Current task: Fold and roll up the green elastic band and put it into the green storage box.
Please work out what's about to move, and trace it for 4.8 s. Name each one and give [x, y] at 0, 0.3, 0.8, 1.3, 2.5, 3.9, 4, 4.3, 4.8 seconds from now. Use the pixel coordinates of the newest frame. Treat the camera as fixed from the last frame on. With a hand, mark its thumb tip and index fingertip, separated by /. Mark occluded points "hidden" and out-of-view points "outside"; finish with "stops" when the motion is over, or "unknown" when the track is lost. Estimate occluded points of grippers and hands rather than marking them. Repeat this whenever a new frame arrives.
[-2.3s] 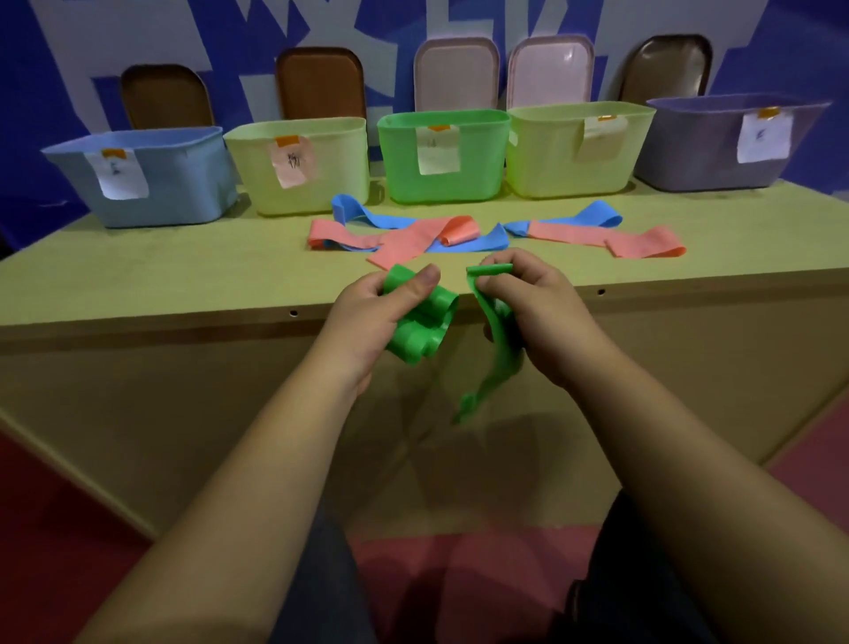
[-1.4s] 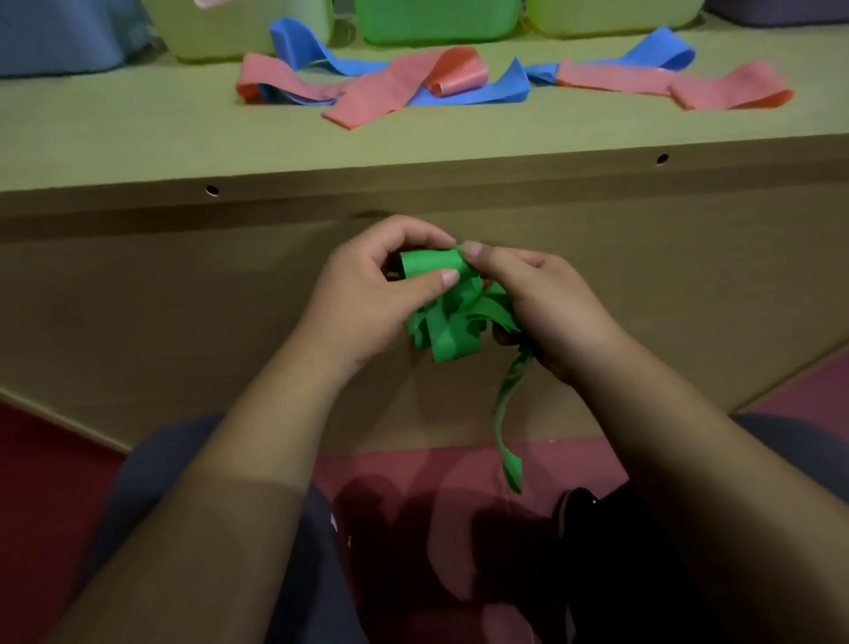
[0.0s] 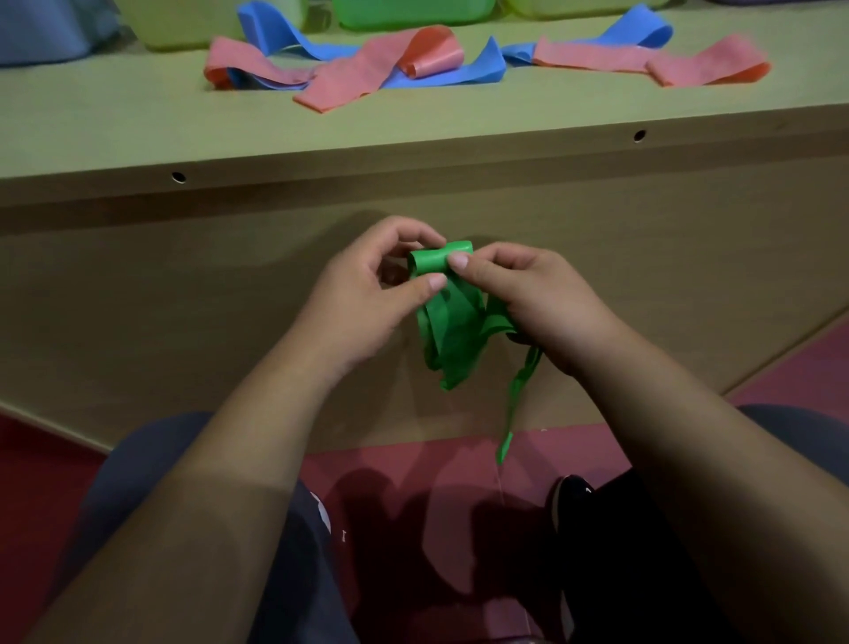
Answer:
green elastic band: [454, 312] [445, 330] [462, 322] [456, 332] [464, 344] [480, 342] [479, 339] [476, 332] [473, 321]
left hand: [441, 284]/[440, 250] [422, 250]/[428, 257] [442, 284]/[444, 250] [429, 244]/[433, 271] [446, 279]/[458, 299] [448, 262]/[464, 268] [450, 262]/[465, 267] [457, 257]/[475, 266] [445, 255]/[461, 253]
right hand: [460, 256]/[464, 284] [454, 272]/[448, 265] [465, 257]/[466, 282] [459, 258]/[465, 293] [470, 276]/[459, 256] [470, 274]/[479, 283] [472, 271]/[478, 283] [472, 264]/[491, 283] [469, 267]/[467, 269]

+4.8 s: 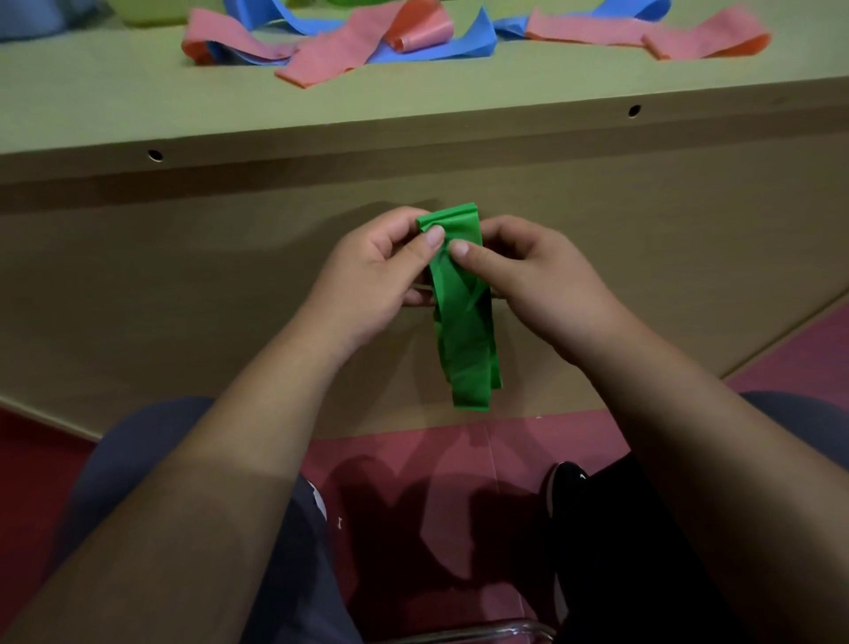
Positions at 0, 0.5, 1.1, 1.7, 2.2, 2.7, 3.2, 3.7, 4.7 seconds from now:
green elastic band: [463, 305] [457, 315] [449, 318] [446, 312] [442, 305] [441, 294] [455, 324] [448, 304] [446, 319]
left hand: [434, 237]/[451, 234] [443, 235]/[454, 218] [439, 243]/[445, 229] [427, 236]/[432, 226] [423, 223]/[429, 218] [426, 222]/[430, 209] [437, 240]/[440, 228] [434, 236]/[437, 219] [430, 242]/[433, 222]
right hand: [458, 249]/[456, 252] [462, 259]/[452, 258] [463, 254]/[440, 265] [452, 259]/[439, 272] [445, 244]/[435, 273] [449, 255]/[441, 262] [457, 250]/[442, 252] [464, 251]/[446, 245] [462, 233]/[454, 234]

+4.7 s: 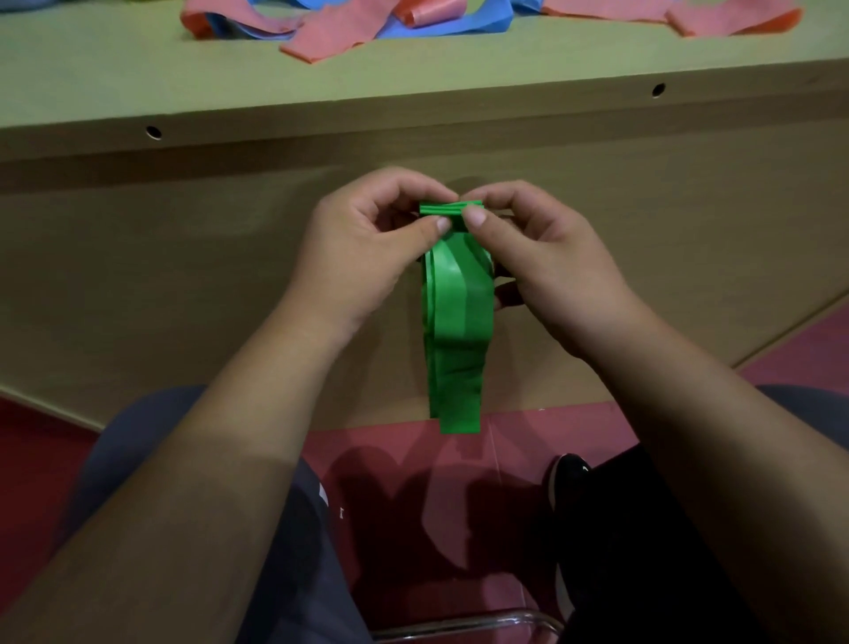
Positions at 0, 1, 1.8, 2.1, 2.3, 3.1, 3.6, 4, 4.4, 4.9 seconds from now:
green elastic band: [458, 308] [457, 298] [448, 285] [446, 284] [457, 276] [455, 269] [447, 271] [454, 273] [451, 272] [449, 264]
left hand: [442, 227]/[445, 206] [442, 229]/[439, 227] [437, 244]/[435, 218] [434, 246]/[435, 205] [437, 243]/[441, 217] [443, 235]/[443, 202] [445, 253]/[438, 213] [449, 251]/[449, 227] [449, 246]/[442, 214] [451, 261]/[451, 235]
right hand: [476, 218]/[467, 219] [467, 233]/[463, 225] [467, 227]/[464, 214] [467, 223]/[461, 210] [464, 231]/[464, 202] [475, 219]/[469, 200] [472, 221]/[465, 205] [470, 235]/[467, 199] [475, 235]/[472, 203] [466, 242]/[465, 205]

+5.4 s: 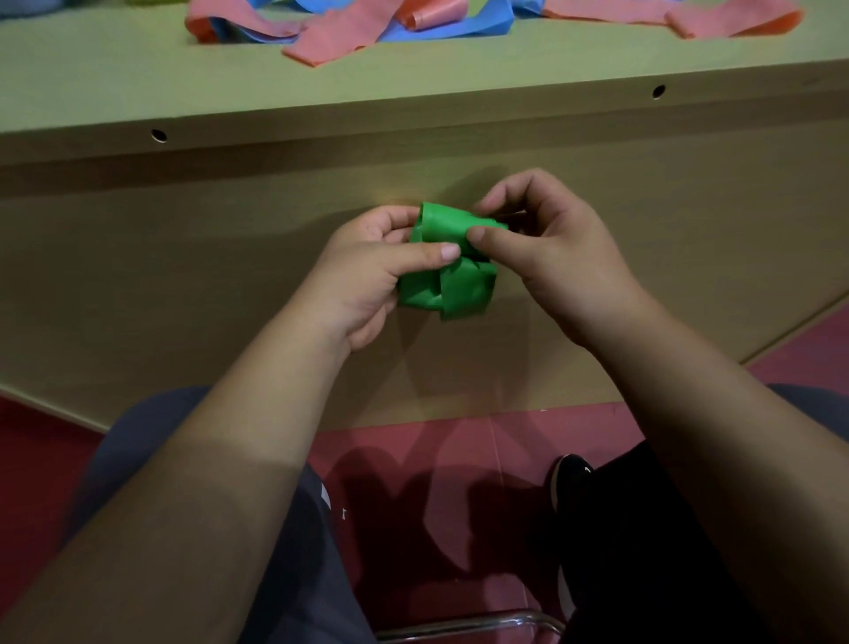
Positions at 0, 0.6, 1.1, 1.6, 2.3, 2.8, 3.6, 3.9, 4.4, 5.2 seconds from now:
green elastic band: [450, 260] [462, 255] [457, 243] [451, 250] [436, 50] outside outside outside outside outside
left hand: [451, 263]/[438, 228] [451, 270]/[454, 246] [440, 243]/[446, 232] [446, 256]/[440, 227] [428, 57]/[421, 47] outside outside outside outside outside
right hand: [475, 237]/[482, 211] [480, 265]/[480, 223] [474, 248]/[487, 213] [471, 253]/[484, 228] [489, 48]/[503, 33] outside outside outside outside outside

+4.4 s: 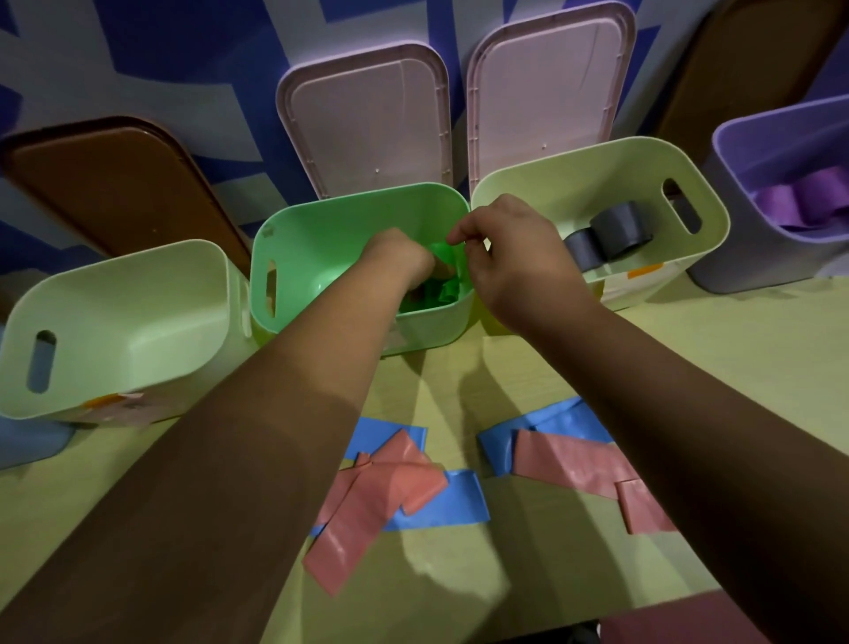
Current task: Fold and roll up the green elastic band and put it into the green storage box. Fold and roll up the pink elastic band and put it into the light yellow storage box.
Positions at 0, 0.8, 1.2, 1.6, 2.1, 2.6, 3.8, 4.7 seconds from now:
pink elastic band: [365, 507] [365, 507] [397, 478] [398, 481] [405, 528] [389, 542] [443, 631] [439, 634]
left hand: [454, 278]/[425, 283] [372, 396]/[386, 387] [400, 550]/[389, 484] [391, 535]/[370, 484] [378, 574]/[382, 554] [371, 596]/[374, 574] outside [433, 635]/outside
right hand: [474, 239]/[452, 238] [466, 346]/[447, 340] [439, 516]/[434, 488] [439, 500]/[425, 471] [438, 552]/[429, 523] [429, 560]/[434, 546] [466, 639]/[475, 639] outside

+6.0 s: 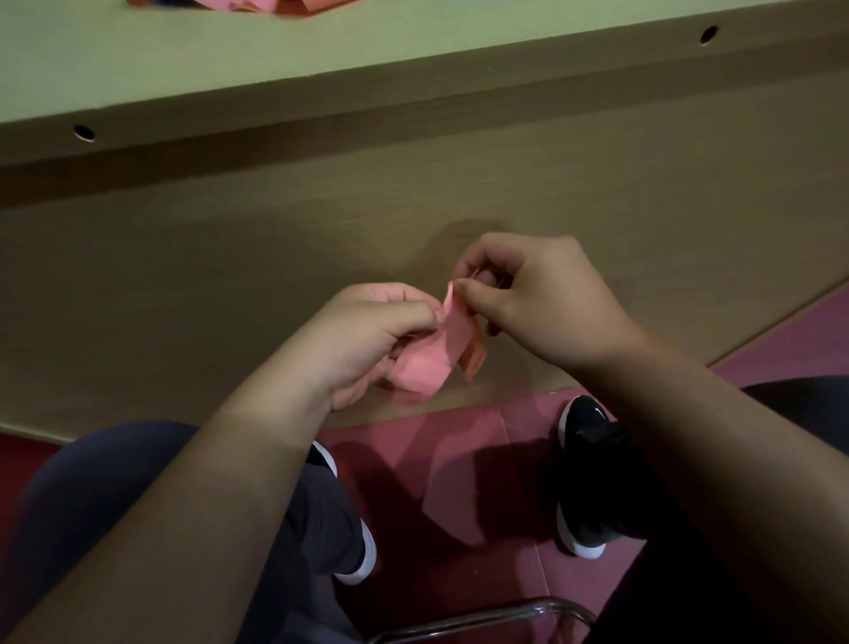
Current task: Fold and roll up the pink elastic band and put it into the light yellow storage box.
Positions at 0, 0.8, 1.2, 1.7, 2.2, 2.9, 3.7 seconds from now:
pink elastic band: [440, 343] [432, 327] [422, 329] [404, 333] [447, 359] [470, 327] [444, 338]
left hand: [438, 327]/[444, 322] [442, 311]/[422, 318] [379, 320]/[378, 322] [272, 311]/[261, 316] [392, 401]/[372, 391] [462, 325]/[456, 321] [421, 276]/[420, 279]
right hand: [466, 287]/[464, 290] [465, 296]/[466, 284] [475, 320]/[466, 304] [516, 318]/[521, 329] [485, 287]/[461, 294] [517, 258]/[480, 250] [504, 271]/[478, 243]

